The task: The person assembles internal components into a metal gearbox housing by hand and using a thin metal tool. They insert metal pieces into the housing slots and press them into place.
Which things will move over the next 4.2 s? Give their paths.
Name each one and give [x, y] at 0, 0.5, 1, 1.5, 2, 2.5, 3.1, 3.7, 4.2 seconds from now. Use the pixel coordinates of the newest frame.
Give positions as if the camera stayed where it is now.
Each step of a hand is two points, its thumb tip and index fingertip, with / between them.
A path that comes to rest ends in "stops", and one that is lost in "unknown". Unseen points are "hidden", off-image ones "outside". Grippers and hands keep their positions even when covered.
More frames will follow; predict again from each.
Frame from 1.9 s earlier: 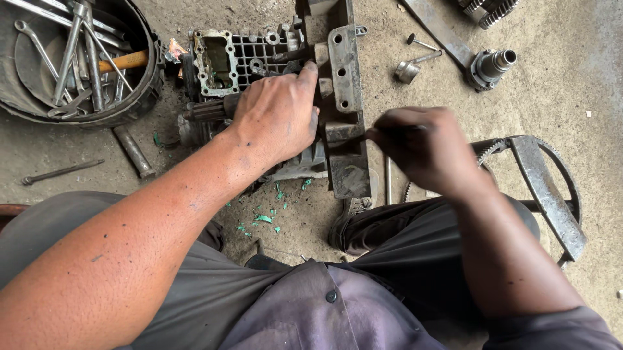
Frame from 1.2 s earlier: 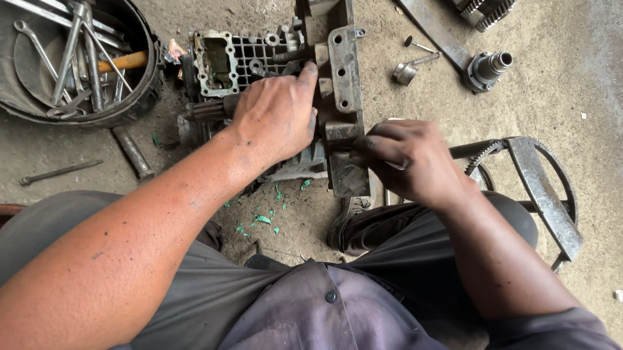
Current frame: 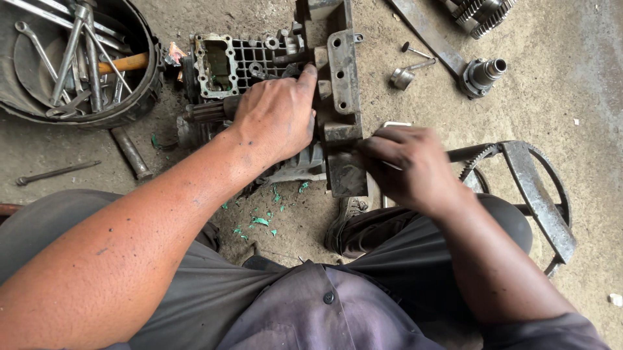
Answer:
thin flat metal tool: [382, 162] [376, 149] [385, 132] [387, 163] [384, 179] [383, 160] [383, 105] [368, 142] hidden
right hand: [358, 158]/[366, 155] [357, 149]/[360, 148] [360, 139]/[362, 148] [377, 168]/[374, 160] [363, 166]/[354, 156] [363, 160]/[369, 155] [356, 127]/[362, 130] [351, 155]/[343, 141] [354, 158]/[343, 148]

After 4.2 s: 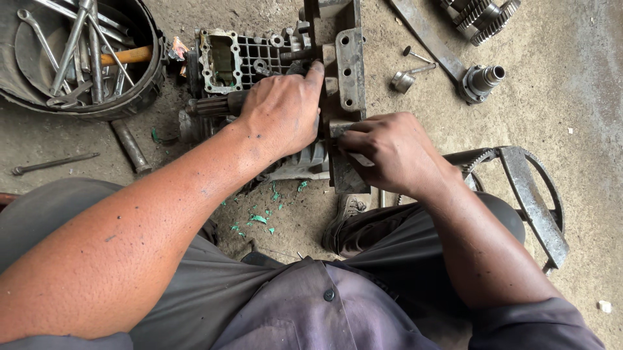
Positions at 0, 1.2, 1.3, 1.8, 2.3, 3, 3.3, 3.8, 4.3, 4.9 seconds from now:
metal gearbox housing half with splined shaft: [339, 71] [341, 72] [342, 72] [343, 78] [340, 79] [340, 80] [337, 81] [334, 84] [334, 80] [339, 79]
thin flat metal tool: hidden [374, 139] [373, 141] [330, 150] [342, 169] [344, 183] [345, 166] [378, 127] [372, 155] [364, 216]
left hand: [294, 108]/[311, 60] [356, 152]/[354, 122] [356, 151]/[354, 126] [339, 152]/[331, 150] [361, 154]/[355, 154] [349, 162]/[355, 160] [365, 153]/[356, 154] [373, 133]/[366, 131] [364, 138]/[374, 143] [382, 179]/[367, 184]
right hand: [358, 155]/[348, 145] [360, 162]/[362, 144] [358, 160]/[365, 148] [372, 165]/[381, 162] [377, 183]/[370, 168] [373, 186]/[372, 172] [370, 187]/[368, 172] [373, 189]/[374, 176] [369, 190]/[368, 173] [370, 184]/[369, 169]

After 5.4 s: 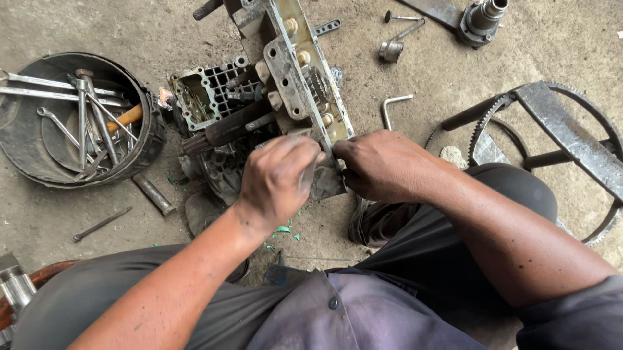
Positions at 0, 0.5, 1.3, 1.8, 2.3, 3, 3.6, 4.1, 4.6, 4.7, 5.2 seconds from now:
thin flat metal tool: [309, 175] [310, 158] [262, 123] [237, 105] [247, 106] [236, 123] [255, 126] [257, 122] [256, 119] [239, 117] [249, 119]
left hand: [318, 146]/[319, 151] [319, 136]/[315, 142] [283, 138]/[299, 140] [266, 111]/[263, 118] [275, 111]/[274, 121] [250, 118]/[261, 120] [271, 120]/[283, 135] [274, 116]/[284, 127] [274, 113]/[284, 126] [257, 108]/[268, 125] [268, 112]/[276, 127]
right hand: [349, 176]/[347, 160] [350, 177]/[346, 158] [353, 178]/[344, 159] [354, 185]/[348, 167] [356, 187]/[345, 165] [358, 185]/[348, 163] [357, 185]/[351, 165] [358, 179]/[352, 162] [331, 183]/[345, 165] stops

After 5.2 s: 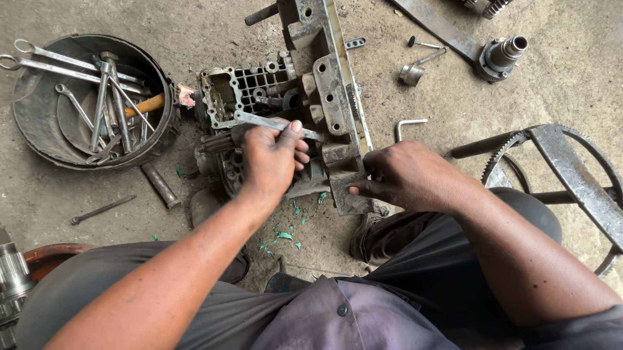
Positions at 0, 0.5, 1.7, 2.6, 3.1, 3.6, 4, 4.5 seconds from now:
thin flat metal tool: [278, 125] [286, 121] [279, 97] [287, 87] [293, 103] [326, 153] [325, 166] [336, 151]
left hand: [298, 121]/[304, 136] [306, 120]/[310, 131] [299, 104]/[296, 113] [306, 100]/[303, 109] [313, 114]/[312, 122] [335, 143]/[333, 147] [327, 136]/[333, 147] [345, 145]/[339, 146]
right hand: [351, 195]/[371, 179] [354, 195]/[371, 177] [350, 192]/[368, 175] [350, 190]/[363, 172] [351, 191]/[356, 171] [351, 193]/[355, 169] [350, 192]/[342, 168] [350, 191]/[348, 167]

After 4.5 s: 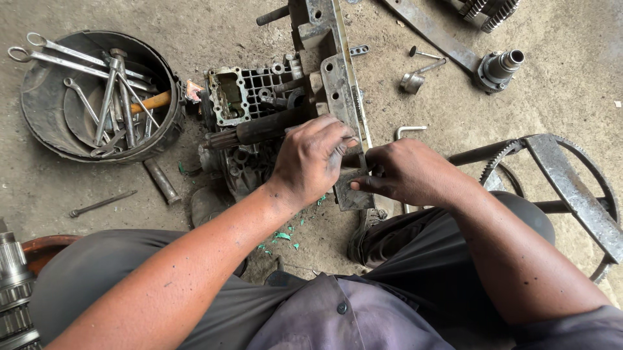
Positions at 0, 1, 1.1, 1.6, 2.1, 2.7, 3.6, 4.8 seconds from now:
metal gearbox housing half with splined shaft: [330, 94] [328, 92] [325, 96] [325, 96] [325, 98] [329, 105] [334, 100] [345, 91]
thin flat metal tool: [339, 151] [339, 134] [352, 148] [365, 154] [374, 171] [367, 174] hidden hidden
left hand: [348, 145]/[342, 146] [331, 127]/[319, 138] [334, 129]/[328, 141] [336, 155]/[327, 154] [308, 153]/[289, 80] [299, 146]/[296, 87] [297, 143]/[297, 86] [299, 140]/[298, 83]
right hand: [352, 191]/[350, 167] [357, 177]/[365, 170] [364, 154]/[373, 133] [362, 157]/[365, 150] [367, 173]/[354, 154] [356, 174]/[342, 154] [359, 151]/[362, 149] [354, 170]/[357, 150]

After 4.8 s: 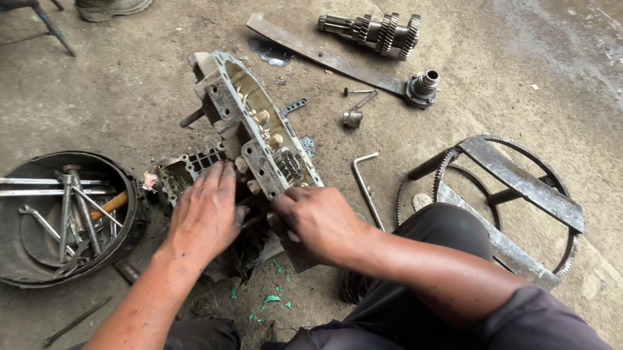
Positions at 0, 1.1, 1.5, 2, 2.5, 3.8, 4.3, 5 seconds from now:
metal gearbox housing half with splined shaft: [261, 163] [257, 163] [258, 165] [256, 165] [259, 167] [264, 163] [280, 137] [247, 96]
left hand: [240, 211]/[225, 163] [239, 209]/[226, 162] [238, 207]/[226, 162] [238, 206]/[226, 162] [230, 203]/[227, 163] [275, 182]/[261, 157] [297, 143]/[275, 141] [251, 112]/[245, 139]
right hand: [292, 227]/[290, 209] [287, 215]/[295, 208] [284, 210]/[297, 204] [286, 202]/[293, 203] [310, 230]/[286, 208] [323, 182]/[317, 188] [355, 169]/[345, 187] [335, 49]/[333, 75]

